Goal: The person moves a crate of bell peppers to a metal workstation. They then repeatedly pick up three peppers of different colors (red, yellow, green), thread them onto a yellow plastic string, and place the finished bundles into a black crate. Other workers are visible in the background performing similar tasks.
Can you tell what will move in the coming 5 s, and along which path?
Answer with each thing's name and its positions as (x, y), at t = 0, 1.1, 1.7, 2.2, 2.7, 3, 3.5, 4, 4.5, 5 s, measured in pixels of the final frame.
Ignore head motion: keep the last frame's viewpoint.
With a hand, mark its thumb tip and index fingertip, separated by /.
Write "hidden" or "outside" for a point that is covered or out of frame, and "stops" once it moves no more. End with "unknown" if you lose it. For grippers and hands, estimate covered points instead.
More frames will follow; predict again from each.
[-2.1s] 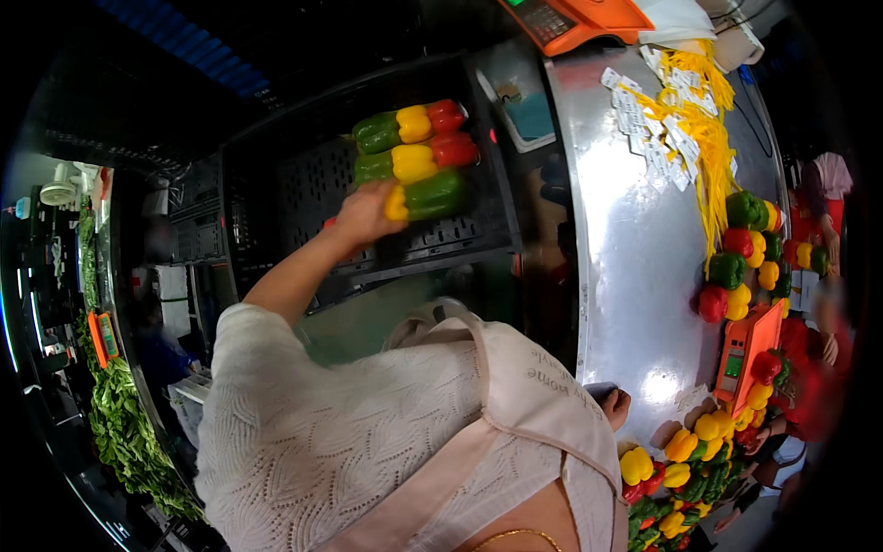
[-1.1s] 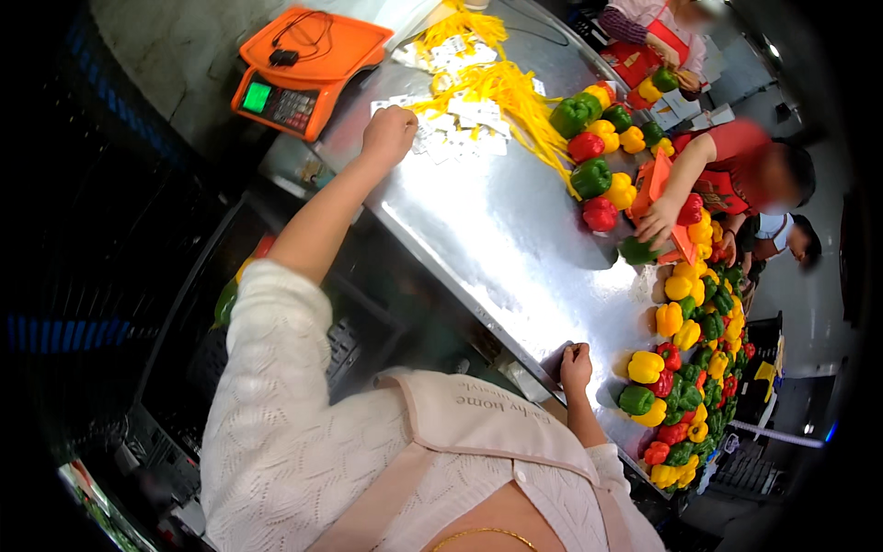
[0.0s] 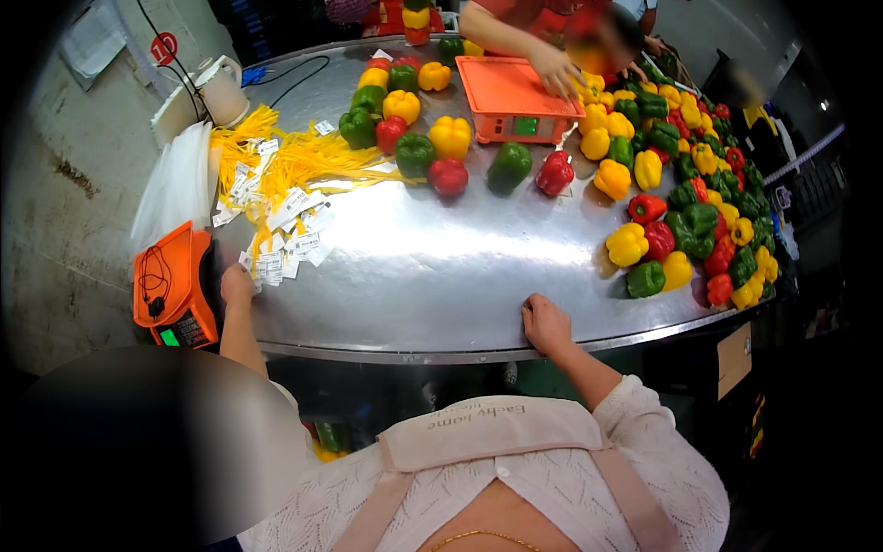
yellow mesh sleeve with white label: hidden hidden hidden (511, 332) (525, 301) (531, 312) (503, 292) (569, 257) (565, 250) (559, 240)
left hand: (246, 270)/(243, 266) (266, 290)/(255, 287) (252, 279)/(245, 276) (504, 361)/(506, 314) (413, 323)/(413, 296) (463, 279)/(473, 240) (563, 256)/(564, 258) (554, 256)/(554, 253) (563, 246)/(561, 242) (554, 236)/(554, 235)
right hand: (528, 311)/(532, 307) (527, 304)/(532, 302) (525, 306)/(529, 303) (520, 320)/(510, 296) (616, 290)/(613, 287) (594, 286)/(592, 280) (572, 264)/(574, 253) (604, 223)/(600, 219) (584, 226)/(577, 223) (582, 217)/(577, 212)

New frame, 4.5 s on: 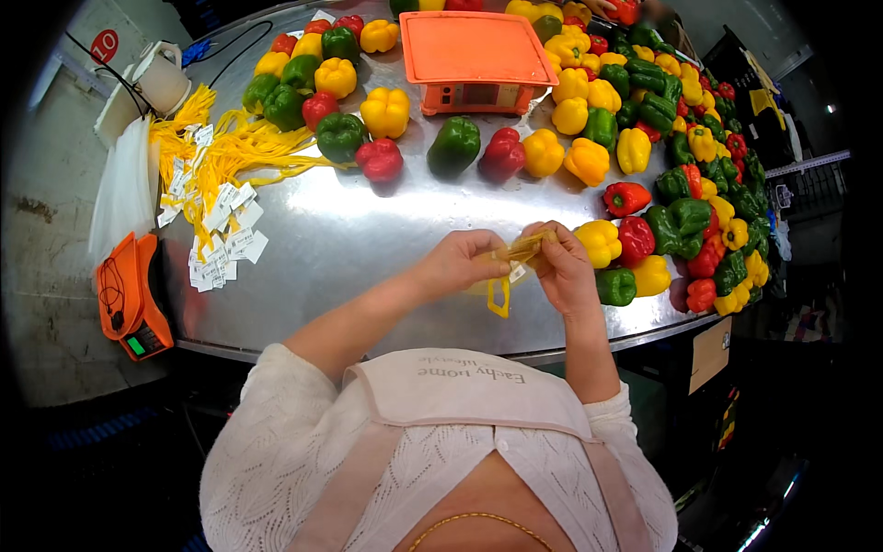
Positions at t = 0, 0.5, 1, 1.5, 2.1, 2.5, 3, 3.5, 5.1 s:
yellow mesh sleeve with white label: (508, 265) (503, 250) (500, 251) (511, 230) (520, 221) (517, 195) (505, 166) (495, 168) (540, 144)
red bell pepper: (502, 155) (502, 155) (502, 155) (502, 155) (502, 155) (502, 155) (502, 155) (494, 167) (558, 133)
yellow bell pepper: (542, 153) (542, 153) (542, 153) (542, 153) (542, 153) (542, 153) (542, 153) (542, 153) (525, 159)
left hand: (505, 261)/(505, 254) (494, 249)/(496, 243) (481, 250)/(485, 249) (487, 216)/(491, 218) (503, 213)/(505, 217) (507, 154)/(506, 164) (518, 131)/(511, 135) (514, 132)/(503, 135) (521, 104)/(509, 118)
right hand: (535, 236)/(527, 231) (536, 221)/(530, 213) (525, 217)/(520, 210) (537, 207)/(531, 203) (550, 205)/(543, 199) (541, 195)/(530, 192) (549, 171)/(541, 169) (519, 175)/(511, 170) (557, 132)/(557, 125)

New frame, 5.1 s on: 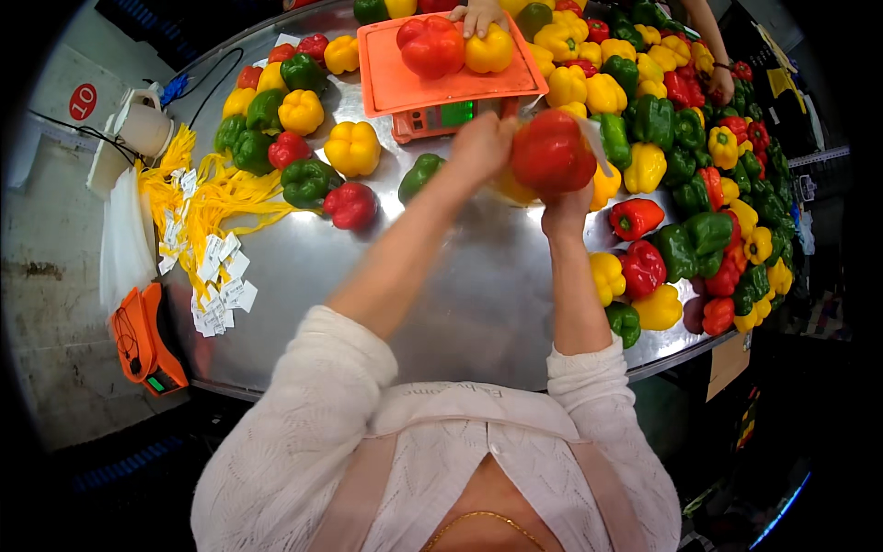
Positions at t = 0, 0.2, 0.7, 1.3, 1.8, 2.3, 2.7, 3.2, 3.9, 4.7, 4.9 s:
yellow mesh sleeve with white label: (531, 166) (451, 160) (451, 155) (447, 152) (451, 150) (446, 156) (374, 147) (401, 264) (480, 430) (434, 402) (440, 399)
red bell pepper: (552, 152) (478, 136) (483, 128) (476, 120) (486, 118) (477, 123) (322, 104) (416, 358) (476, 463) hidden hidden
yellow bell pepper: (516, 182) (438, 173) (442, 163) (440, 160) (443, 159) (438, 165) (380, 153) (392, 251) (474, 415) (423, 386) (429, 387)
green bell pepper: (421, 177) (421, 177) (421, 177) (422, 197) (424, 191) (425, 200) (434, 199) (478, 157) (494, 469) (439, 457) (443, 449)
left hand: (504, 119)/(494, 135) (440, 107)/(431, 128) (417, 122)/(428, 141) (395, 147)/(403, 156) (403, 155)/(403, 165) (405, 158)/(412, 156) (396, 156)/(417, 153) (329, 8)/outside (446, 402)/(418, 400) (485, 384)/(531, 317) (469, 352)/(468, 317)
right hand: (549, 152)/(550, 140) (489, 138)/(486, 130) (481, 141)/(469, 135) (458, 149)/(443, 146) (451, 156)/(455, 137) (442, 161)/(428, 158) (455, 152)/(468, 152) (531, 100)/(554, 87) (570, 383)/(588, 392) (580, 398)/(573, 418) (585, 405)/(580, 425)

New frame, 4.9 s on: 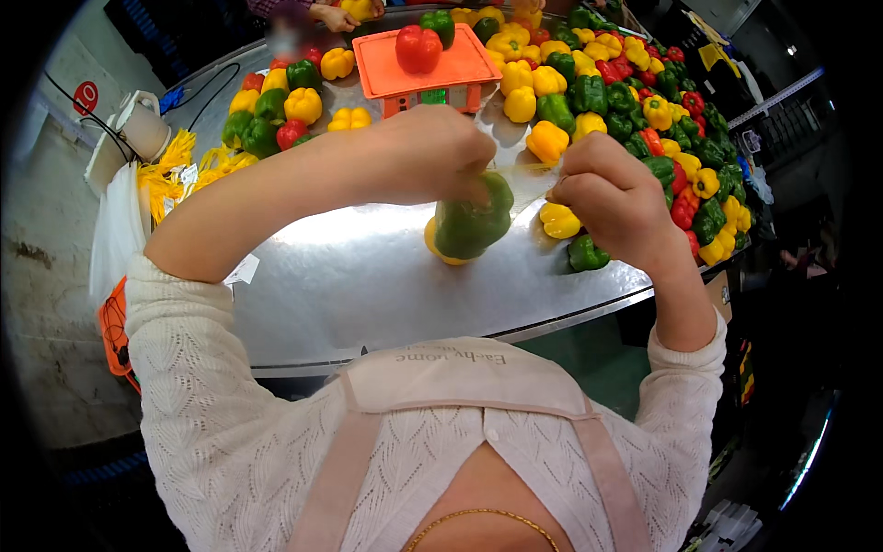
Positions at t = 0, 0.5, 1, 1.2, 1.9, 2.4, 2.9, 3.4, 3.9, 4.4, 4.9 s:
yellow mesh sleeve with white label: (458, 232) (477, 258) (441, 253) (460, 257) (440, 262) (474, 272) (586, 356) (646, 390) (659, 396) (662, 409) (625, 398)
red bell pepper: hidden hidden (401, 273) (383, 262) (393, 282) (427, 305) (564, 391) (609, 407) (644, 418) (648, 434) (604, 427)
yellow bell pepper: (444, 244) (468, 267) (438, 255) (455, 261) (433, 268) (465, 277) (581, 363) (641, 397) (655, 402) (659, 414) (620, 405)
green bell pepper: (475, 214) (491, 238) (493, 234) (494, 249) (477, 242) (509, 254) (618, 319) (668, 364) (680, 368) (682, 380) (649, 365)
left hand: (473, 194)/(468, 172) (520, 195)/(510, 185) (514, 211)/(511, 140) (477, 283)/(466, 224) (462, 263)/(456, 220) (472, 303)/(491, 241) (580, 366)/(589, 301) (658, 400)/(651, 353) (654, 400)/(653, 358) (661, 423)/(650, 373) (618, 392)/(589, 367)
right hand: (566, 198)/(567, 196) (542, 179)/(550, 145) (531, 182)/(514, 177) (534, 231)/(523, 227) (520, 223)/(510, 215) (572, 217)/(558, 214) (682, 262)/(678, 265) (707, 313)/(704, 320) (725, 321)/(721, 328) (725, 323)/(721, 335) (705, 306)/(703, 320)

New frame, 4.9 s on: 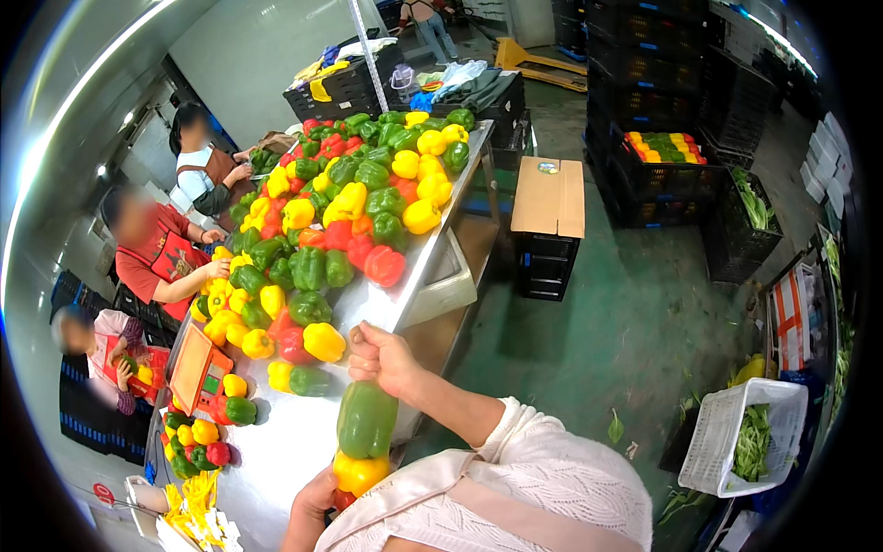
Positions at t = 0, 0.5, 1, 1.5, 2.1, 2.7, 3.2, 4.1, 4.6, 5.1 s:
yellow mesh sleeve with white label: (362, 464) (365, 466) (387, 459) (373, 457) (259, 468) (228, 477) (226, 464) (230, 463) (230, 446) (232, 453)
yellow bell pepper: (362, 472) (365, 475) (385, 466) (373, 464) (264, 471) (229, 481) (227, 468) (231, 469) (232, 464) (233, 458)
green bell pepper: (367, 420) (368, 423) (393, 412) (374, 407) (243, 460) (226, 463) (221, 453) (227, 447) (227, 440) (230, 439)
left hand: (333, 469)/(363, 452) (354, 485)/(360, 454) (395, 489)/(373, 450) (390, 484)/(358, 448) (261, 474)/(235, 439) (234, 447)/(231, 438) (221, 440)/(219, 437) (230, 433)/(225, 429) (224, 423)/(224, 421) (235, 428)/(229, 422)
right hand: (364, 321)/(363, 338) (365, 322)/(363, 340) (385, 314)/(387, 332) (371, 297)/(368, 317) (194, 427)/(199, 436) (196, 444)/(194, 443) (202, 402)/(204, 413) (215, 422)/(209, 415) (219, 416)/(206, 414) (212, 406)/(216, 412)

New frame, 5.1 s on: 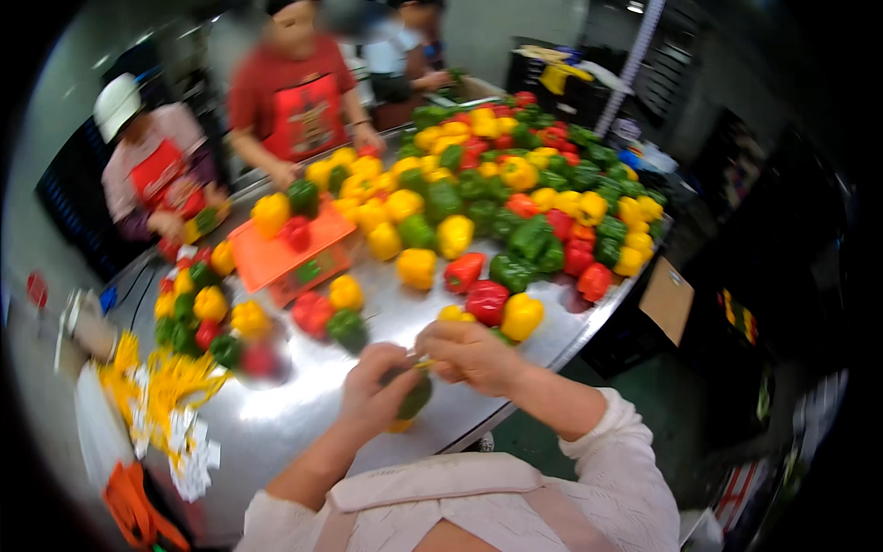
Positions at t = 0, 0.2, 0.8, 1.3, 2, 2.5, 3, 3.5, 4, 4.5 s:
yellow mesh sleeve with white label: (403, 417) (397, 412) (396, 417) (403, 414) (394, 416) (396, 418) (386, 421) (387, 413) stops
red bell pepper: hidden hidden hidden hidden hidden hidden (359, 421) (368, 429) (371, 431) (375, 434)
yellow bell pepper: (400, 424) (395, 420) (393, 424) (390, 426) (385, 429) (388, 424) (380, 424) (383, 417) stops
green bell pepper: (411, 395) (401, 392) (404, 395) (413, 393) (403, 390) (418, 395) (408, 402) (405, 397) (378, 383) (384, 390)
left hand: (413, 379)/(407, 367) (398, 368)/(401, 362) (405, 379)/(401, 370) (426, 376)/(420, 369) (409, 369)/(403, 359) (397, 375)/(415, 369) (407, 385)/(410, 377) (402, 380)/(399, 378) (380, 360)/(374, 369) (377, 368)/(373, 370)
right hand: (424, 342)/(415, 350) (417, 350)/(400, 338) (418, 346)/(410, 348) (434, 359)/(425, 346) (417, 361)/(399, 351) (430, 358)/(426, 346) (427, 357)/(423, 345) (423, 363)/(424, 350) (403, 367)/(396, 357) (395, 361)/(386, 337)

